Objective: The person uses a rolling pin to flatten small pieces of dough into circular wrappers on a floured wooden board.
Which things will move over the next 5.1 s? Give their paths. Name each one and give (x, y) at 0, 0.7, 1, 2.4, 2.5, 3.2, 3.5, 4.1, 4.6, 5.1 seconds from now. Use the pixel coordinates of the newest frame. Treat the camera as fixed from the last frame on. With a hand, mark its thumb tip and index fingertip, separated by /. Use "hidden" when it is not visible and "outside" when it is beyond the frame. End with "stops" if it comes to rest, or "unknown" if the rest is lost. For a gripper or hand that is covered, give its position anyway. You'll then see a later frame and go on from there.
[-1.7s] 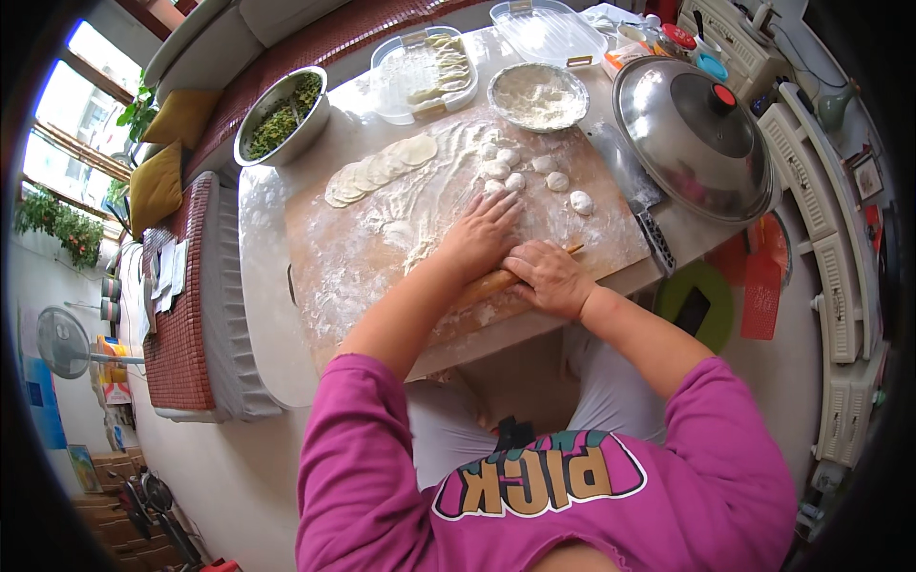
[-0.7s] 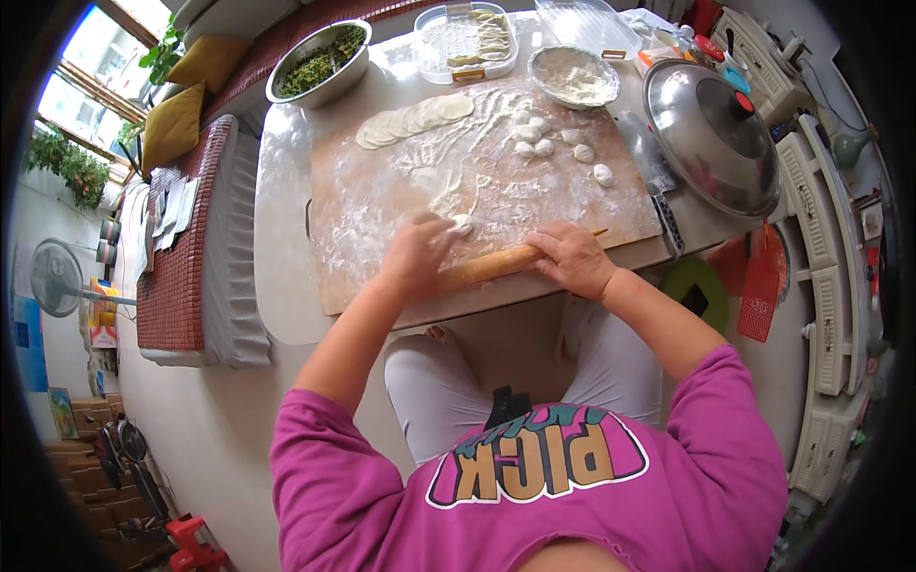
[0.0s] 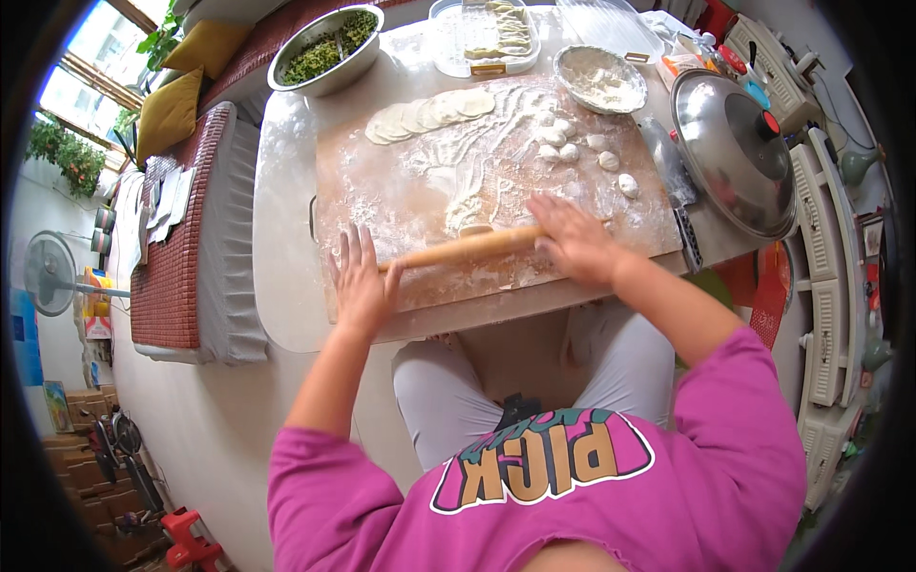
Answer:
tapered wooden rolling pin: (467, 247) (446, 236) (446, 228) (468, 262) (456, 228) (469, 239) (466, 204) (475, 261) stops
left hand: (399, 262)/(358, 229) (381, 250)/(340, 223) unknown
right hand: (538, 238)/(531, 200) (520, 215)/(514, 177) (514, 203)/(511, 165) (537, 244)/(527, 204) (515, 192)/(512, 155) (530, 248)/(523, 226) (541, 221)/(535, 200) (533, 267)/(523, 234) stops

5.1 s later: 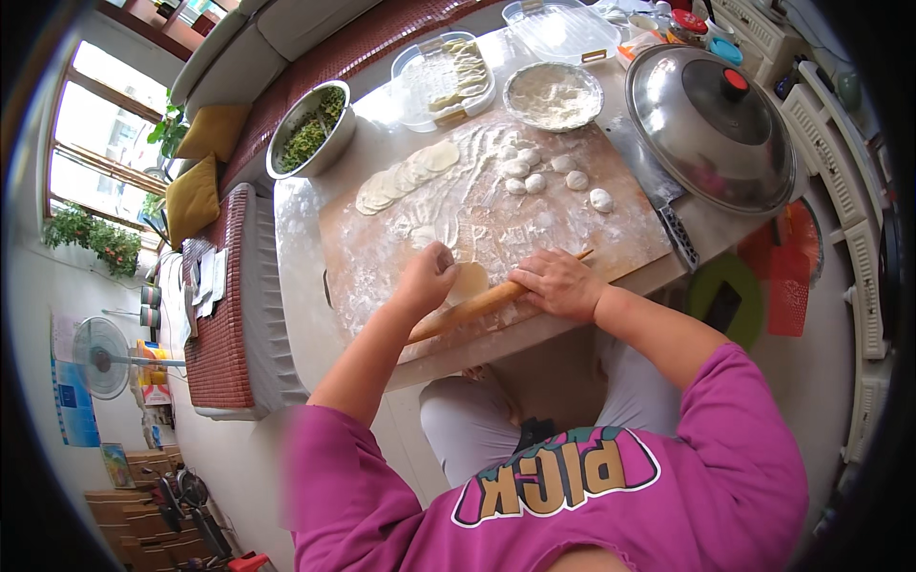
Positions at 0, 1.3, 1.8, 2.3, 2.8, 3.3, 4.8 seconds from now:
tapered wooden rolling pin: (475, 305) (473, 307) (473, 303) (472, 302) (482, 297) (445, 291) (464, 279)
small white dough piece: (467, 280) (449, 155) stops
left hand: (455, 269)/(449, 265) (442, 217)/(438, 218) (450, 240)/(445, 226) (433, 248)/(427, 233) (475, 289)/(463, 256) (390, 286)/(354, 271) (400, 285)/(362, 266)
right hand: (528, 297)/(514, 276) (529, 297)/(514, 276) (531, 293)/(513, 271) (530, 291)/(514, 268) (531, 292)/(513, 271) (497, 264)/(487, 232) unknown

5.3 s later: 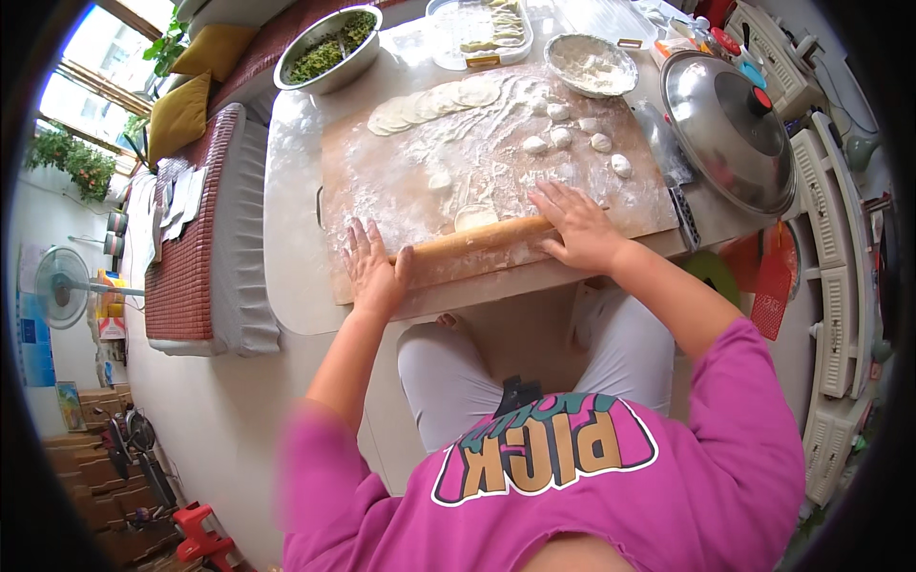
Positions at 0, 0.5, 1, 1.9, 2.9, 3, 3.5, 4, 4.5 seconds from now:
tapered wooden rolling pin: (474, 240) (481, 176) (470, 251) (454, 214) (480, 288) (484, 284) (478, 281) (477, 285) (479, 275)
small white dough piece: (477, 220) (477, 220) (477, 220) (477, 220) (468, 238) (470, 237) (488, 195) (467, 95) (477, 92)
small white dough piece: (439, 180) (439, 180) (439, 180) (439, 180) (439, 180) (439, 180) (441, 188) (442, 196) (443, 203)
left hand: (409, 250)/(366, 220) (474, 263)/(456, 226) (416, 274)/(374, 244) (393, 230)/(357, 206) (458, 224)/(432, 217) (463, 226)/(442, 217) (472, 182)/(463, 183) (453, 88)/(453, 91) (450, 217)/(458, 199)
right hand: (542, 240)/(532, 195) (556, 199)/(554, 176) (538, 232)/(525, 194) (520, 189)/(516, 150) (538, 244)/(533, 230) (538, 246)/(533, 231) (537, 246)/(535, 234) (539, 254)/(533, 238) (540, 246)/(533, 231)

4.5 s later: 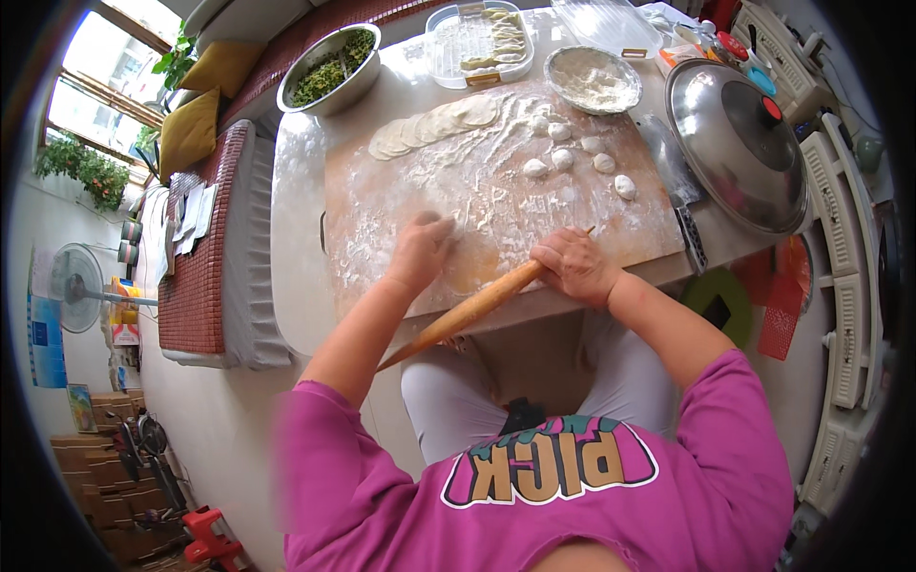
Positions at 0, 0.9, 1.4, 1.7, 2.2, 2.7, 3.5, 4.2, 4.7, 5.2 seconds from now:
tapered wooden rolling pin: (481, 302) (457, 240) (467, 204) (496, 174) (510, 171) (515, 177) (462, 240) (474, 256) (477, 247) (497, 173)
small white dough piece: (445, 229) (469, 244) (465, 227) (470, 219) (470, 218) (485, 229) (471, 250) (471, 250) (471, 250) (485, 251)
left hand: (453, 242)/(461, 224) (401, 229)/(365, 209) (483, 252)/(460, 227) (475, 231)/(462, 220) (475, 215)/(466, 215) (478, 223)/(481, 221) (407, 234)/(366, 215) (410, 250)/(374, 221) (497, 315)/(489, 266) (484, 268)/(462, 223)
right hand: (543, 272)/(535, 257) (524, 226)/(518, 180) (540, 231)/(543, 216) (564, 219)/(568, 207) (583, 228)/(586, 210) (591, 230)/(595, 213) (531, 218)/(522, 183) (542, 242)/(537, 200) (532, 252)/(526, 229) (562, 214)/(563, 192)

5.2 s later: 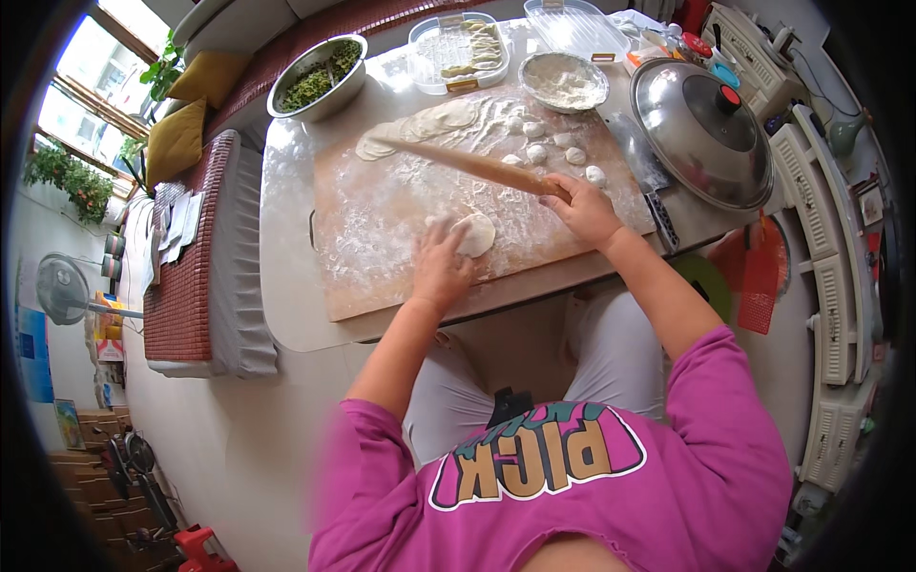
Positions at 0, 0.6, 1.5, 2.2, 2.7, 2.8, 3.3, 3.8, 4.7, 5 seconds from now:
tapered wooden rolling pin: (484, 167) (477, 242) (481, 248) (477, 248) (479, 230) (485, 231) (481, 231) (481, 239) (454, 205) (459, 211)
small white dough piece: (474, 235) (479, 231) (479, 231) (459, 224) (466, 157) (476, 121) (488, 108) stops
small white dough piece: (514, 126) (514, 126) (514, 126) (514, 126) (514, 126) (514, 126) (519, 126) (501, 152) (460, 212) (460, 212)
left hand: (473, 257)/(451, 215) (421, 249)/(384, 220) (448, 265)/(423, 225) (433, 204)/(447, 210) (454, 142)/(459, 141) (463, 111)/(467, 110) (515, 148)/(515, 133) (457, 219)/(454, 205) (402, 193)/(366, 179) (402, 203)/(366, 185)
right hand: (545, 203)/(545, 184) (530, 219)/(521, 182) (535, 245)/(524, 221) (530, 231)/(522, 218) (531, 232)/(528, 211) (533, 233)/(532, 212) (538, 232)/(538, 214) (531, 237)/(523, 218) (510, 183)/(508, 150) (511, 209)/(510, 167)

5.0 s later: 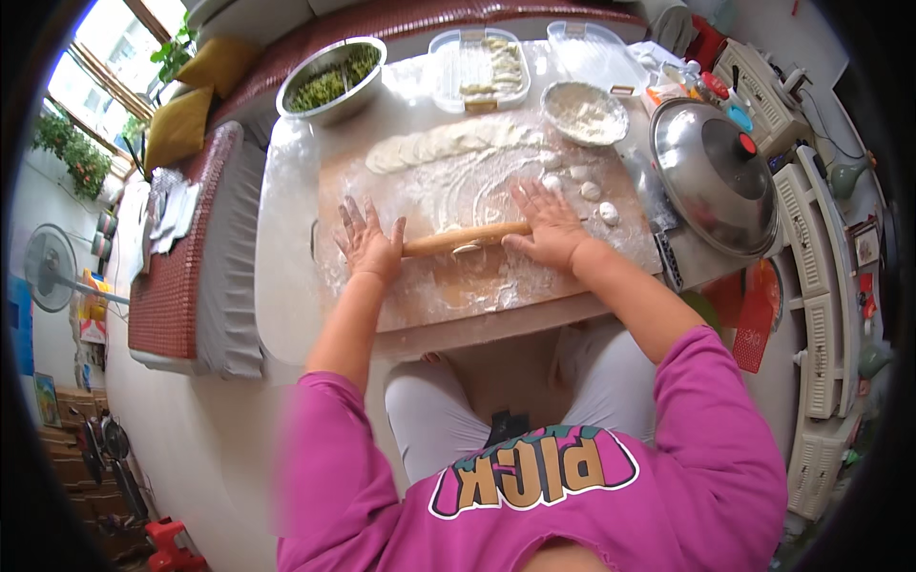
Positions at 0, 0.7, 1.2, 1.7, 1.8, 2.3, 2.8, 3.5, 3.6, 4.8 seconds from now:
tapered wooden rolling pin: (462, 237) (500, 185) (464, 253) (463, 257) (459, 250) (475, 270) (498, 199) (473, 231) (474, 257) (485, 284)
small white dough piece: (467, 247) (475, 256) (479, 259) stops
left hand: (404, 224)/(368, 202) (477, 279)/(471, 246) (411, 272)/(378, 239) (410, 271)/(376, 234) (408, 270)/(372, 233) (494, 333)/(489, 280) (485, 276)/(462, 238) (417, 233)/(377, 208) (425, 267)/(385, 230) (483, 237)/(478, 228)
right hand: (515, 240)/(517, 196) (553, 233)/(555, 220) (525, 241)/(520, 204) (529, 233)/(528, 196) (526, 232)/(526, 194) (529, 275)/(520, 248) (555, 239)/(559, 216) (526, 209)/(527, 175) unknown

